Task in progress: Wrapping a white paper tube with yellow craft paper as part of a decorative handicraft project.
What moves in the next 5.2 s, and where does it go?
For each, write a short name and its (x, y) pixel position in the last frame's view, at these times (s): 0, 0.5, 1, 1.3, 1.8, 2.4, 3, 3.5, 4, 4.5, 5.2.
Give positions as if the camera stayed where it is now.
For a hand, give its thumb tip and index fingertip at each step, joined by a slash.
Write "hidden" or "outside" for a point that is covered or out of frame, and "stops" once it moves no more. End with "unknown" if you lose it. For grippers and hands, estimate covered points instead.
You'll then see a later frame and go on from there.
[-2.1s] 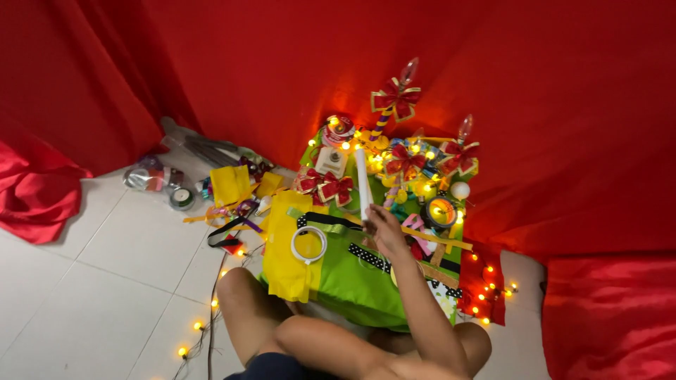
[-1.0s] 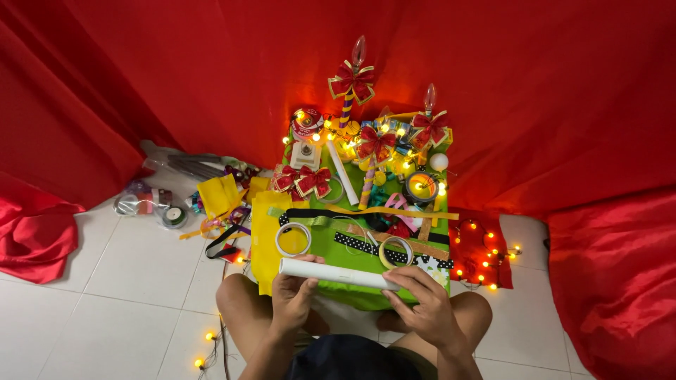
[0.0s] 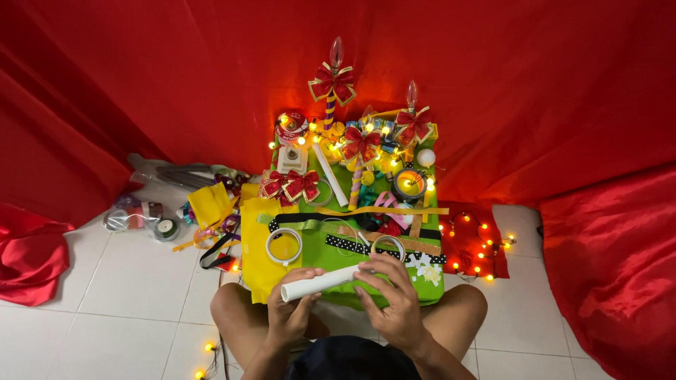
left hand: (318, 292)/(314, 275) (330, 303)/(322, 290) (338, 312)/(327, 295) (337, 305)/(324, 292) (331, 300)/(319, 285) (309, 282)/(307, 266) (316, 282)/(312, 267) (318, 278)/(317, 260) (318, 280)/(320, 261) (314, 287)/(317, 269) (319, 289)/(322, 271)
right hand: (354, 289)/(356, 273) (360, 281)/(361, 273) (357, 279)/(360, 274) (358, 280)/(359, 276) (353, 284)/(355, 278) (353, 292)/(357, 281) (347, 293)/(347, 285) (348, 285)/(350, 280) (353, 284)/(355, 279) (351, 299)/(354, 284) (357, 289)/(354, 286)

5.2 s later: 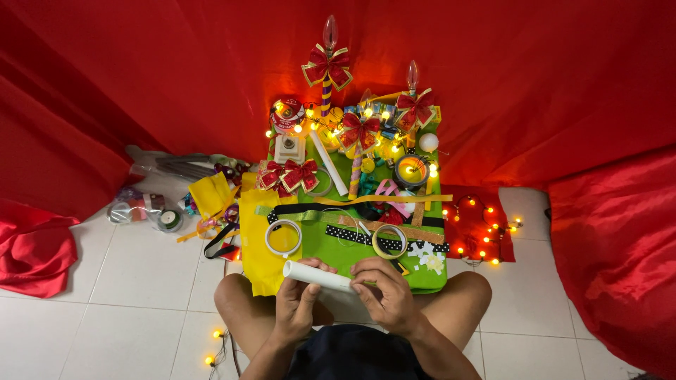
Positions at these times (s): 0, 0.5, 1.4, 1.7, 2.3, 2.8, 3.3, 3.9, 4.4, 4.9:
white paper tube: (333, 281) (335, 282) (339, 285) (342, 290) (339, 286) (344, 290) (336, 293) (338, 287) stops
left hand: (315, 285)/(318, 266) (318, 287)/(321, 267) (321, 287)/(327, 268) (320, 284)/(326, 267) (316, 265)/(324, 250) (322, 268)/(331, 252) (320, 268)/(333, 252) (322, 269)/(332, 253) (327, 268)/(337, 251) (322, 267)/(331, 251)
right hand: (354, 285)/(351, 281) (357, 281)/(354, 282) (359, 276)/(356, 281) (359, 283)/(358, 287) (355, 289)/(352, 267) (352, 284)/(349, 284) (372, 270)/(368, 269) (401, 263)/(391, 256) (430, 268)/(429, 269) (438, 257)/(448, 275)

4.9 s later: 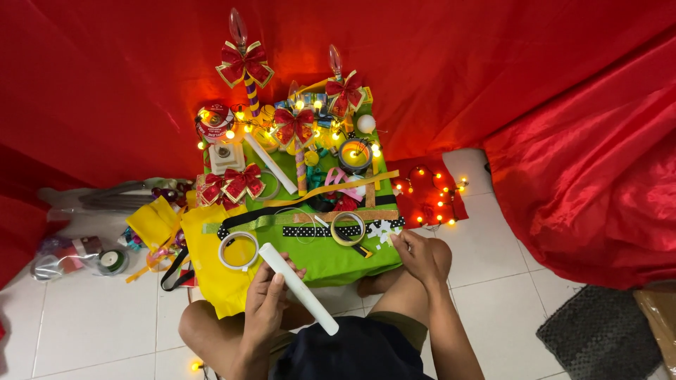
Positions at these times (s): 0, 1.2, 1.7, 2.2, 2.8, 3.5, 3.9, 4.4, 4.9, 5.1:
left hand: (279, 275)/(286, 256) (278, 271)/(281, 253) (279, 294)/(280, 271) (281, 304)/(282, 282) (286, 297)/(287, 275) (284, 292)/(285, 270) (284, 290)/(287, 268) (287, 288)/(290, 267) stops
right hand: (393, 236)/(405, 250) (376, 244)/(372, 242) (328, 288)/(324, 273) (328, 292)/(317, 282) (328, 294)/(316, 287) (317, 296)/(314, 290) (317, 292)/(315, 286) (318, 293)/(314, 286) (317, 288)/(316, 283) (316, 287)/(316, 282)

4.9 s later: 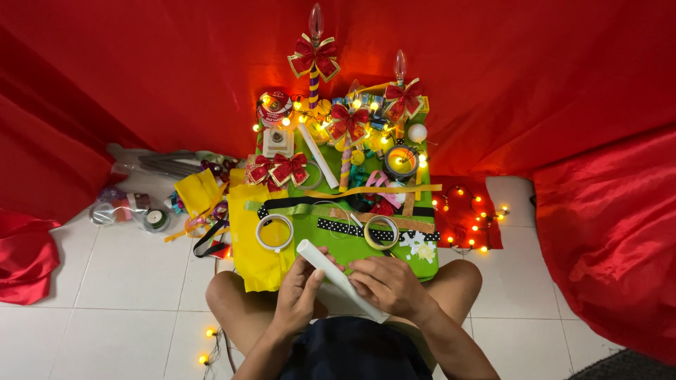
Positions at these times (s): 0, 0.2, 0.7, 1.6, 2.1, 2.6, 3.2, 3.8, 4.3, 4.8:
white paper tube: (341, 281) (342, 281) (337, 279) (343, 279) (341, 278) (340, 277) (338, 278) (349, 282) (361, 277) (347, 242)
left hand: (322, 270)/(327, 251) (321, 269)/(328, 250) (319, 269)/(324, 250) (323, 268)/(328, 250) (323, 269)/(328, 251) (324, 267)/(329, 249) (320, 267)/(326, 249) (339, 309)/(337, 296) (335, 283)/(352, 266) (349, 281)/(349, 261)
right hand: (352, 280)/(352, 275) (351, 279)/(352, 274) (356, 282)/(352, 268) (356, 276)/(352, 272) (353, 284)/(350, 274) (351, 275)/(352, 271) (353, 280)/(348, 263) (371, 271)/(370, 252) (383, 250)/(374, 244) (370, 259)/(375, 245)

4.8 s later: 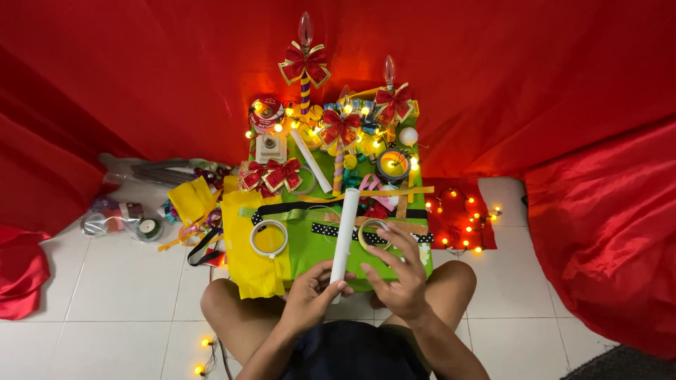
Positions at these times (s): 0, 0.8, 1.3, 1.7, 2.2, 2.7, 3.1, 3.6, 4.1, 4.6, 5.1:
white paper tube: (343, 245) (347, 251) (353, 256) (353, 255) (355, 254) (356, 256) (357, 256) (343, 248) (330, 243) stops
left hand: (346, 284)/(345, 264) (348, 288)/(348, 270) (347, 292)/(356, 276) (348, 292)/(355, 276) (347, 290)/(356, 277) (350, 290)/(359, 277) (349, 288)/(359, 278) (339, 284)/(344, 270) (330, 278)/(336, 264) stops
right hand: (366, 261)/(370, 246) (350, 264)/(353, 261) (367, 278)/(374, 274) (353, 271)/(351, 261) (359, 271)/(356, 265) (363, 275)/(360, 269) (363, 279)/(361, 274) (380, 271)/(371, 261) (435, 257)/(439, 254) (442, 255)/(446, 251) (431, 249)/(436, 252)

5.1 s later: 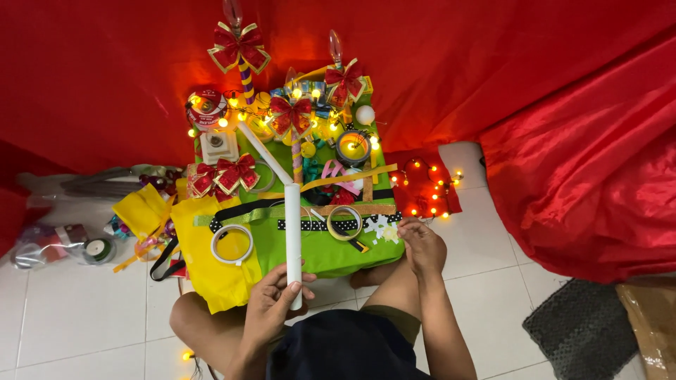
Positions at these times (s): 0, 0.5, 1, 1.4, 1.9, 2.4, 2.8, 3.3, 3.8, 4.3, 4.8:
white paper tube: (294, 246) (292, 246) (292, 247) (298, 245) (298, 245) (300, 246) (300, 246) (303, 244) (313, 249) stops
left hand: (300, 281)/(304, 264) (299, 282)/(303, 265) (299, 282)/(303, 266) (303, 280)/(306, 264) (303, 281)/(306, 265) (305, 281)/(307, 265) (305, 282)/(307, 265) (307, 280)/(311, 264) (319, 287)/(322, 267) stops
right hand: (399, 229)/(404, 232) (386, 230)/(392, 239) (390, 226)/(386, 220) (392, 228)/(386, 224) (394, 228)/(391, 226) (392, 230)/(391, 226) (391, 230)/(390, 225) (394, 227)/(397, 232) (333, 272)/(335, 261) (319, 269)/(319, 260) (321, 263)/(324, 262)

